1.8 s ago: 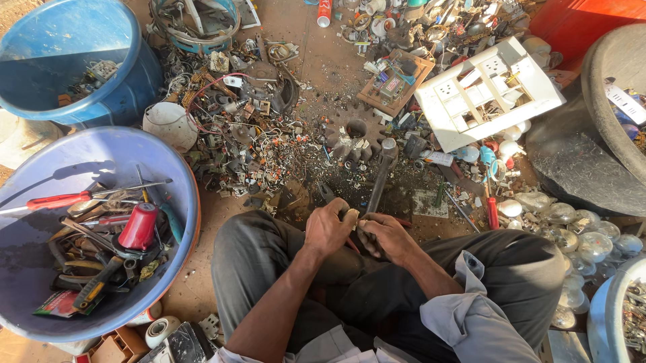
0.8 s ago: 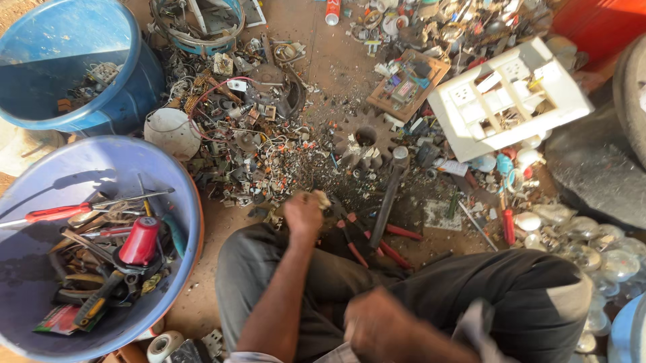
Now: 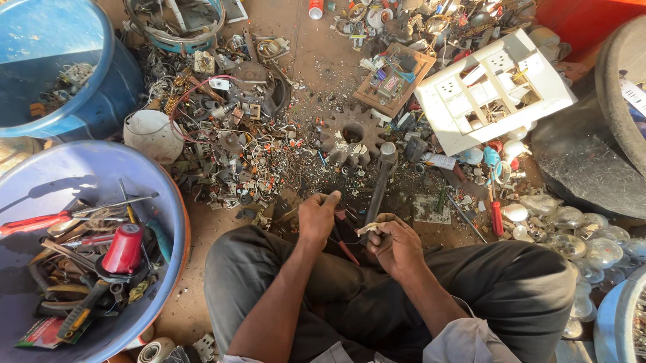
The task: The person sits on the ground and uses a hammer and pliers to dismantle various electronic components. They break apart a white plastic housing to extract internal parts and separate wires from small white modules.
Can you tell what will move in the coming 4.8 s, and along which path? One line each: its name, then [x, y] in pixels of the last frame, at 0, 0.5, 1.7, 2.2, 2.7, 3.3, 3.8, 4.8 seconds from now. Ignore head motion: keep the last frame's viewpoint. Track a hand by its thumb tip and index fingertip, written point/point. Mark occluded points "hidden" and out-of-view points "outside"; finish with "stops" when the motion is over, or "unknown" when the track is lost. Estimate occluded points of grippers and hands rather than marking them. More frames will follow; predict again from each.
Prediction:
small white plastic module: [367, 229] [420, 211] hidden hidden hidden hidden hidden hidden
thin wire strand: hidden [314, 193] [407, 226] [394, 218] [368, 232] hidden hidden hidden
left hand: [336, 191]/[336, 204] [317, 197]/[322, 193] [385, 227]/[391, 242] [367, 211]/[376, 219] [353, 204]/[358, 203] [360, 209]/[359, 205] [367, 220]/[367, 217] [361, 228]/[355, 195]
right hand: [381, 225]/[379, 221] [436, 211]/[434, 209] [434, 213]/[438, 232] [416, 215]/[411, 222] [369, 237]/[363, 243] [365, 230]/[363, 226] [379, 222]/[375, 210] [373, 225]/[373, 220]

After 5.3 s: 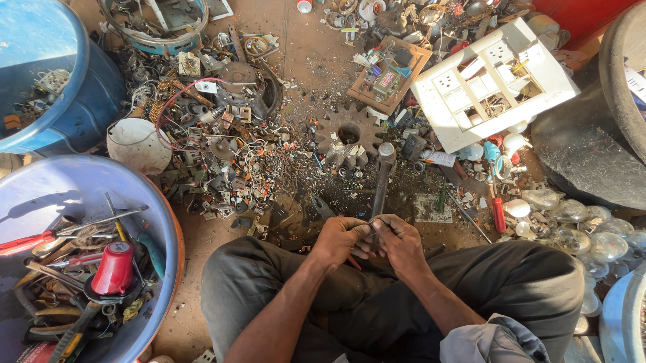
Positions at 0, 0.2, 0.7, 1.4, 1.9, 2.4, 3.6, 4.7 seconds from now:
small dark component with metal contacts: [370, 230] [370, 231] [378, 228] [373, 232] [364, 236] hidden [373, 208] [366, 207]
left hand: [367, 225]/[375, 230] [363, 226]/[365, 233] [379, 235]/[380, 222] [364, 221]/[366, 222] [365, 228]/[368, 232] [348, 203]/[351, 202] [366, 215]/[368, 202] [360, 206]/[363, 202]
right hand: [376, 223]/[370, 226] [380, 220]/[367, 225] [388, 217]/[380, 217] [385, 218]/[374, 227] [375, 231]/[373, 227] [576, 262]/[579, 253] [381, 211]/[379, 191] [374, 208]/[368, 208]

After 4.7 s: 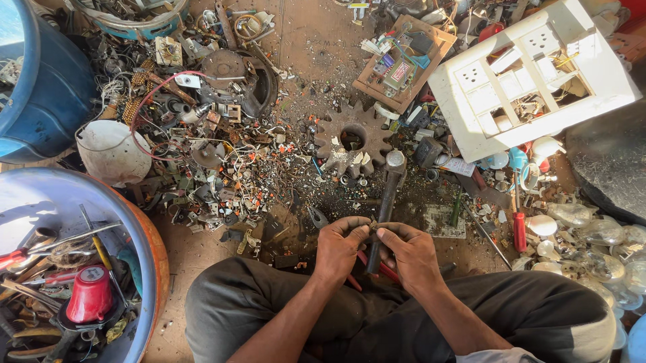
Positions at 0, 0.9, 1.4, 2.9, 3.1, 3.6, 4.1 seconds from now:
metal hammer: [387, 203] [387, 203] [387, 203] [374, 202] [379, 206] [378, 238] [346, 277]
small dark component with metal contacts: [372, 228] [370, 228] [364, 229] [337, 166] [336, 166] [338, 154] [368, 222]
left hand: [366, 227]/[370, 221] [362, 222]/[368, 224] [363, 222]/[368, 224] [339, 169]/[331, 166] [340, 167]/[332, 164] [335, 159]/[331, 147] [362, 220]/[367, 210]
right hand: [382, 231]/[375, 229] [377, 233]/[372, 230] [371, 230]/[370, 240] [371, 231]/[371, 220] [374, 237]/[372, 222] [383, 257]/[373, 252] [374, 237]/[368, 233]

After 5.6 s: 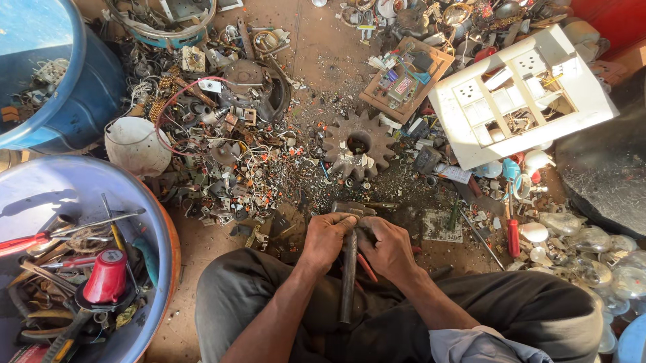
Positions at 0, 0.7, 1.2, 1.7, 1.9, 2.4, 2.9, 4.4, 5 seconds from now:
small dark component with metal contacts: [358, 221] [361, 221] [368, 224] [362, 219] [364, 221] [361, 219] [341, 215] [361, 223] [366, 228]
left hand: [353, 219]/[359, 220] [354, 216]/[356, 219] [365, 223]/[366, 218] [356, 216]/[359, 215] [358, 221]/[360, 216] [357, 220]/[357, 216] [342, 212]/[347, 208] [355, 219]/[359, 213] [363, 226]/[368, 227]
right hand: [358, 232]/[362, 219] [361, 232]/[366, 219] [380, 219]/[378, 215] [367, 222]/[363, 216] [368, 224]/[363, 221] [363, 227]/[364, 218] [381, 207]/[377, 220] [365, 229]/[361, 222] [372, 231]/[368, 233]

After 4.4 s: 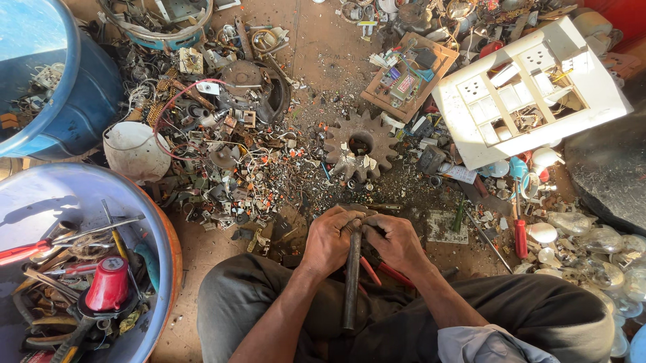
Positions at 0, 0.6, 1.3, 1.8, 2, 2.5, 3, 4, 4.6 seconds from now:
small dark component with metal contacts: [361, 224] [367, 229] [367, 217] [366, 215] [366, 218] [366, 217] [366, 220] [366, 219] [348, 219]
left hand: [355, 220]/[359, 214] [363, 228]/[369, 228] [361, 219]/[367, 212] [360, 216]/[364, 218] [360, 216]/[365, 220] [361, 216]/[365, 220] [361, 216]/[365, 220] [361, 216]/[364, 219] [343, 213]/[349, 209]
right hand: [365, 230]/[361, 223] [373, 231]/[369, 234] [373, 219]/[368, 217] [374, 218]/[368, 217] [370, 220]/[367, 220] [371, 220]/[367, 217] [371, 220]/[367, 215] [371, 220]/[368, 216] [416, 195]/[383, 193]

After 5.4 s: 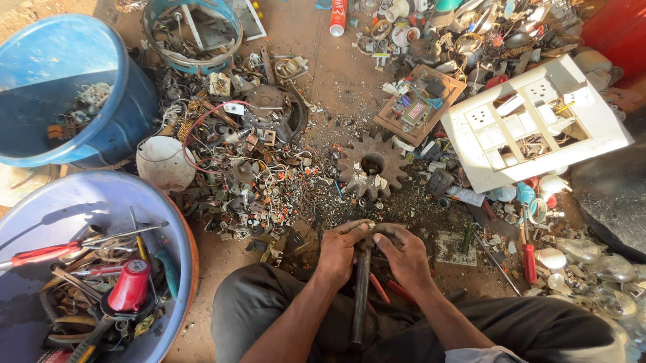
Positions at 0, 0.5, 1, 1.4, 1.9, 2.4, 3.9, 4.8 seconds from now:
small dark component with metal contacts: [370, 232] [370, 242] [379, 251] [375, 238] [382, 241] [384, 236] stops
left hand: [365, 227]/[370, 224] [366, 243]/[369, 237] [371, 264]/[380, 254] [369, 241]/[370, 232] [376, 236]/[377, 234] [379, 233]/[381, 230] stops
right hand: [379, 237]/[376, 229] [381, 241]/[376, 239] [388, 232]/[385, 226] [381, 230]/[381, 227] [389, 242]/[385, 239] stops

